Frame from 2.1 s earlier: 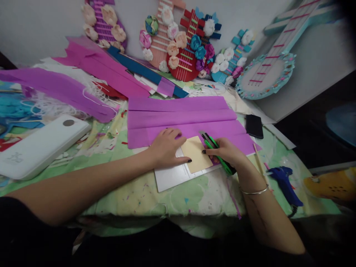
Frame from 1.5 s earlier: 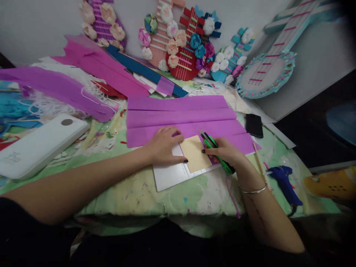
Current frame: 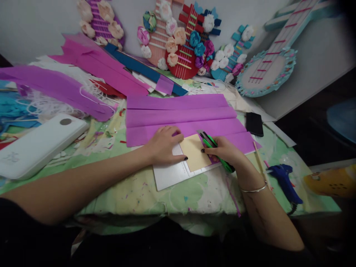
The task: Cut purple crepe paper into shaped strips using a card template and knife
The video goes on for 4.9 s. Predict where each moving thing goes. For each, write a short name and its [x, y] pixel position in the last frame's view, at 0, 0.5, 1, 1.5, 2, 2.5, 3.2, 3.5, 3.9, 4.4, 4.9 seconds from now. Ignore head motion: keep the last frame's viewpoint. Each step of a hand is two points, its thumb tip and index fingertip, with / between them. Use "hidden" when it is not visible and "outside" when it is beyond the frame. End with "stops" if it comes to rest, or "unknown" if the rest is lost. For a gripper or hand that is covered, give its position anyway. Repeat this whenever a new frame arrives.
green and black utility knife: [217, 152] [217, 152] [218, 152] [217, 152] [217, 152] [216, 152] [227, 149] [269, 120] [250, 121] [231, 132] [234, 139]
left hand: [187, 158]/[184, 142] [186, 158]/[184, 143] [186, 158]/[184, 143] [186, 158]/[184, 142] [186, 158]/[184, 142] [185, 157]/[187, 144] [197, 160]/[193, 152] [200, 164]/[198, 153] [203, 165]/[201, 150] [203, 168]/[201, 151] [201, 170]/[201, 151]
right hand: [203, 151]/[207, 152] [203, 152]/[208, 154] [203, 152]/[208, 154] [203, 152]/[208, 153] [203, 153]/[208, 152] [203, 153]/[208, 152] [217, 135]/[217, 125] [265, 113]/[233, 115] [226, 123]/[219, 120] [217, 126]/[211, 122] [210, 135]/[210, 133]

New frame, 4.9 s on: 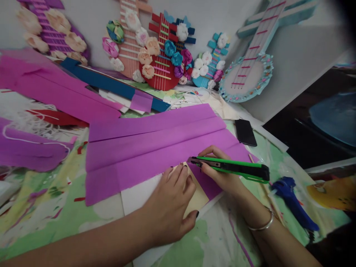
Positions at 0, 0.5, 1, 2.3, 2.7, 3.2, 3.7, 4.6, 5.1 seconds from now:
green and black utility knife: [231, 168] [229, 170] [229, 171] [227, 177] [229, 177] [228, 179] [230, 182] [230, 185] [231, 184]
right hand: [201, 163]/[201, 160] [199, 166]/[199, 160] [199, 166]/[199, 161] [199, 169]/[200, 164] [200, 170]/[200, 166] [199, 171]/[199, 167] [200, 173]/[200, 169] [200, 175]/[201, 172] [201, 176]/[201, 172]

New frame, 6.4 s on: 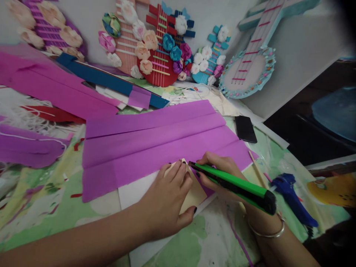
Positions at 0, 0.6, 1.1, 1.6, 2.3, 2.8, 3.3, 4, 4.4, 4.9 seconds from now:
green and black utility knife: [233, 185] [234, 185] [235, 186] [236, 186] [238, 186] [240, 188] [242, 189] [239, 183] [238, 198] [235, 214]
right hand: [201, 173]/[203, 174] [202, 173]/[203, 174] [203, 175]/[202, 175] [205, 176]/[207, 177] [205, 177]/[206, 179] [207, 178]/[207, 180] [208, 179]/[209, 181] [206, 180]/[209, 177] [208, 188]/[204, 179] [213, 195]/[206, 182]

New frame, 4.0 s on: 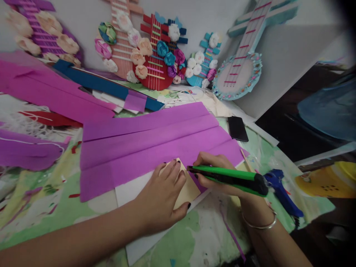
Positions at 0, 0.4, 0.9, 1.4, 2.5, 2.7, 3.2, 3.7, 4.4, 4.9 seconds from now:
green and black utility knife: [228, 177] [228, 192] [226, 207] [226, 206] [228, 209] [231, 211] [233, 213] [235, 218] stops
right hand: [199, 177]/[201, 173] [200, 184]/[197, 176] [206, 191]/[199, 179] [206, 191]/[201, 185] [207, 194]/[202, 186] [210, 195]/[204, 190] [211, 197]/[206, 193] [214, 201]/[210, 201] [214, 201]/[210, 200] [214, 201]/[209, 196]

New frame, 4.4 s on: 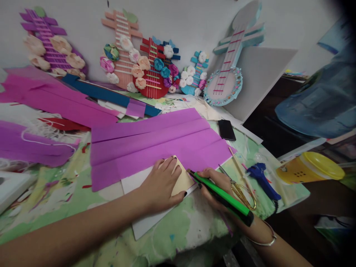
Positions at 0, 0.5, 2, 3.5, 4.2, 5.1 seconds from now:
green and black utility knife: [221, 196] [221, 200] [223, 201] [227, 206] [226, 210] [226, 211]
right hand: [204, 186]/[201, 184] [205, 188]/[201, 183] [206, 188]/[201, 183] [206, 191]/[202, 187] [206, 194]/[203, 193] [208, 196]/[204, 189]

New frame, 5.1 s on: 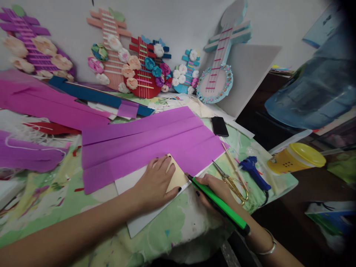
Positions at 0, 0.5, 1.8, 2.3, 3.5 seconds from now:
green and black utility knife: [218, 203] [220, 204] [221, 205] [224, 208] [226, 211]
right hand: [202, 190]/[197, 184] [203, 191]/[198, 184] [203, 191]/[200, 187] [206, 192]/[201, 187] [206, 196]/[202, 190]

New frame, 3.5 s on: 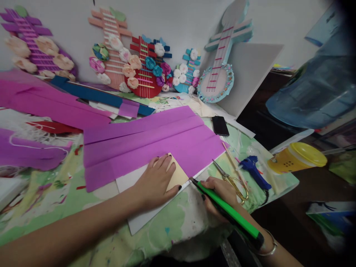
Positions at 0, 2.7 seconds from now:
green and black utility knife: [226, 210] [259, 160]
right hand: [206, 195]/[203, 189] [223, 148]/[217, 146]

